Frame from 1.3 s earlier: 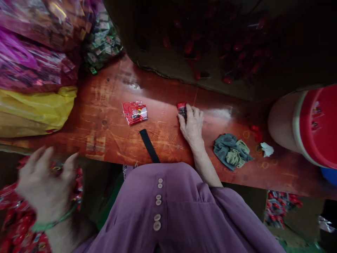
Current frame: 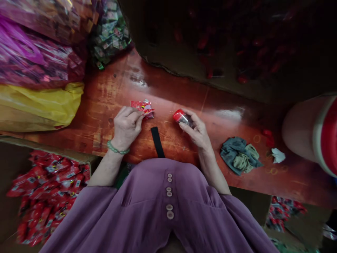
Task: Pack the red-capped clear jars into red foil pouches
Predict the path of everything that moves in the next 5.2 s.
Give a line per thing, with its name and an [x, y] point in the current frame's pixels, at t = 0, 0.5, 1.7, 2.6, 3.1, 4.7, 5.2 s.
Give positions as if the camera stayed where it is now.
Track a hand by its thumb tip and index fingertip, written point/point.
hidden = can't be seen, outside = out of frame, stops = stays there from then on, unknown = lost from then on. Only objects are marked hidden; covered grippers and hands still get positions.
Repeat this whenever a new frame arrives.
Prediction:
red-capped clear jar: [182, 119] [177, 131] [174, 133] [164, 129] [160, 124] [26, 181] hidden
red foil pouch: [142, 108] [150, 122] [162, 131] [149, 120] [147, 114] [28, 176] hidden
left hand: [144, 114]/[144, 116] [150, 126]/[150, 127] [164, 139]/[168, 134] [156, 122]/[157, 123] [159, 116]/[161, 117] [69, 167]/[90, 165] [143, 122]/[143, 109]
right hand: [179, 124]/[179, 110] [178, 137]/[170, 121] [169, 137]/[164, 128] [164, 135]/[163, 125] [162, 132]/[159, 122] [152, 123]/[148, 114] [152, 118]/[147, 117]

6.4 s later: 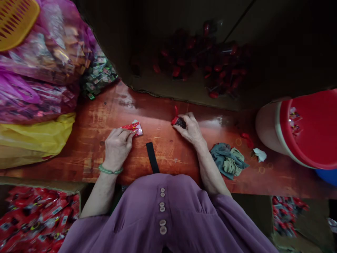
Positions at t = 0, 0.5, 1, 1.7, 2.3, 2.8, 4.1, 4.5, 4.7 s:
red-capped clear jar: [179, 122] [179, 127] [176, 140] [203, 150] [200, 156] [196, 160] [191, 149] [191, 147] [192, 147]
red foil pouch: [132, 128] [151, 144] [184, 156] [220, 180] [215, 193] [209, 199] [203, 172] [203, 169] [203, 167]
left hand: [134, 132]/[134, 133] [148, 141]/[151, 142] [178, 151]/[178, 154] [206, 169]/[202, 172] [207, 181]/[199, 183] [208, 183]/[197, 187] [196, 164]/[194, 168] [197, 163]/[195, 167] [199, 162]/[195, 166]
right hand: [174, 125]/[176, 116] [176, 135]/[179, 119] [184, 145]/[173, 128] [212, 156]/[197, 129] [205, 152]/[194, 138] [205, 159]/[195, 144] [252, 128]/[248, 123] [241, 129]/[237, 127] [227, 131]/[224, 130]

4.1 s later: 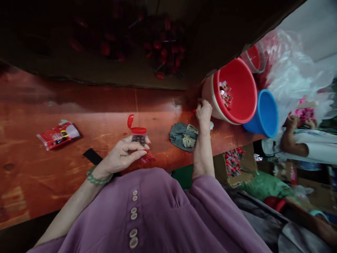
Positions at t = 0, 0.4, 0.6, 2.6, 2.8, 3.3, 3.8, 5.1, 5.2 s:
red-capped clear jar: [139, 137] [140, 135] [141, 134] [138, 147] [147, 144] [139, 141] [138, 135] stops
red foil pouch: [147, 157] [148, 155] [149, 152] [137, 171] [149, 165] [142, 162] [130, 152] [115, 144] [115, 145]
left hand: [147, 151]/[148, 155] [148, 149]/[149, 153] [149, 148]/[149, 153] [141, 164]/[142, 165] [155, 161]/[148, 164] [145, 154]/[140, 159] [131, 145]/[134, 147] [120, 142]/[121, 145] [122, 143]/[121, 144]
right hand: [199, 104]/[196, 100] [191, 106]/[188, 105] [174, 110]/[173, 110] [140, 148]/[130, 139] [141, 148]/[137, 130] [134, 148]/[130, 132] [136, 154]/[131, 119] [130, 143]/[125, 134] [129, 143]/[125, 133]

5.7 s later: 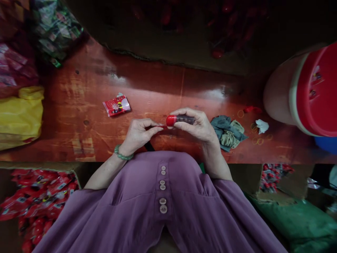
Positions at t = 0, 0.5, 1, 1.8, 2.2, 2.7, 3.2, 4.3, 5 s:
red-capped clear jar: [180, 120] [185, 112] [184, 115] [182, 122] [180, 125] [178, 129] [177, 128] [170, 130] [162, 116]
red foil pouch: [160, 127] [162, 128] [165, 129] [165, 132] [165, 133] [165, 134] [164, 134] [162, 130] [152, 112]
left hand: [162, 128]/[162, 129] [167, 127]/[162, 128] [169, 128]/[167, 127] [170, 129]/[168, 129] [170, 130]/[168, 131] [170, 131]/[169, 132] [172, 130]/[169, 129] [173, 131]/[167, 133] [164, 119]/[163, 119]
right hand: [174, 125]/[171, 116] [185, 109]/[178, 105] [182, 117]/[178, 110] [176, 123]/[175, 120] [175, 126]/[174, 124] [173, 130]/[172, 128] [170, 132]/[168, 128] [172, 126]/[169, 125] [170, 113]/[167, 112]

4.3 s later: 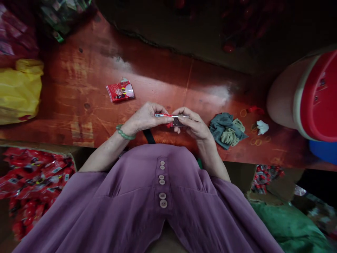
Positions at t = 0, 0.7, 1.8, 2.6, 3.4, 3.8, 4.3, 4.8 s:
red-capped clear jar: [174, 120] [167, 106] [165, 88] [158, 95] [156, 96] [155, 93] [152, 91] [149, 89]
red foil pouch: [165, 119] [157, 100] [153, 74] [151, 78] [146, 81] [145, 78] [143, 77] [140, 76]
left hand: [177, 121]/[170, 123] [169, 107]/[167, 108] [169, 91]/[166, 95] [157, 88]/[159, 95] [158, 91]/[160, 89] [161, 86]/[159, 86] [150, 80]/[153, 85] [146, 78]/[152, 86]
right hand: [176, 116]/[173, 116] [175, 102]/[171, 102] [167, 95]/[165, 88] [153, 103]/[155, 108] [152, 106]/[155, 112] [151, 103]/[153, 101] [149, 100]/[154, 100] [148, 98]/[149, 99]

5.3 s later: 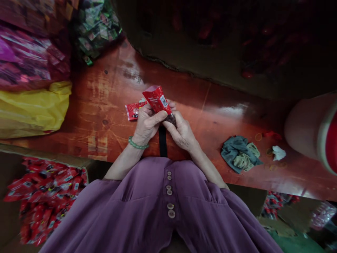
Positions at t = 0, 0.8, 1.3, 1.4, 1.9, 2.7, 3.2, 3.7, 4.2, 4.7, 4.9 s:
red-capped clear jar: [167, 113] [169, 114] [172, 115] [172, 115] [169, 112] [170, 127] [166, 131] [24, 201] hidden hidden hidden
red foil pouch: [157, 101] [162, 101] [167, 101] [168, 100] [162, 101] [166, 124] [164, 129] [23, 199] hidden hidden hidden
left hand: [168, 111]/[168, 104] [171, 110]/[172, 110] [174, 114]/[180, 114] [174, 114]/[179, 115] [170, 110]/[174, 111] [173, 127]/[176, 126] [172, 132]/[172, 128] [65, 195]/[68, 190] [142, 122]/[143, 110] [142, 119]/[144, 118] [143, 118]/[143, 118]
right hand: [163, 122]/[163, 118] [171, 120]/[167, 125] [177, 118]/[170, 126] [176, 118]/[170, 125] [173, 120]/[169, 122] [177, 134]/[173, 119] [169, 141]/[169, 130] [163, 135]/[160, 130] [145, 117]/[140, 114] [163, 106]/[163, 104] [242, 67]/[247, 59]

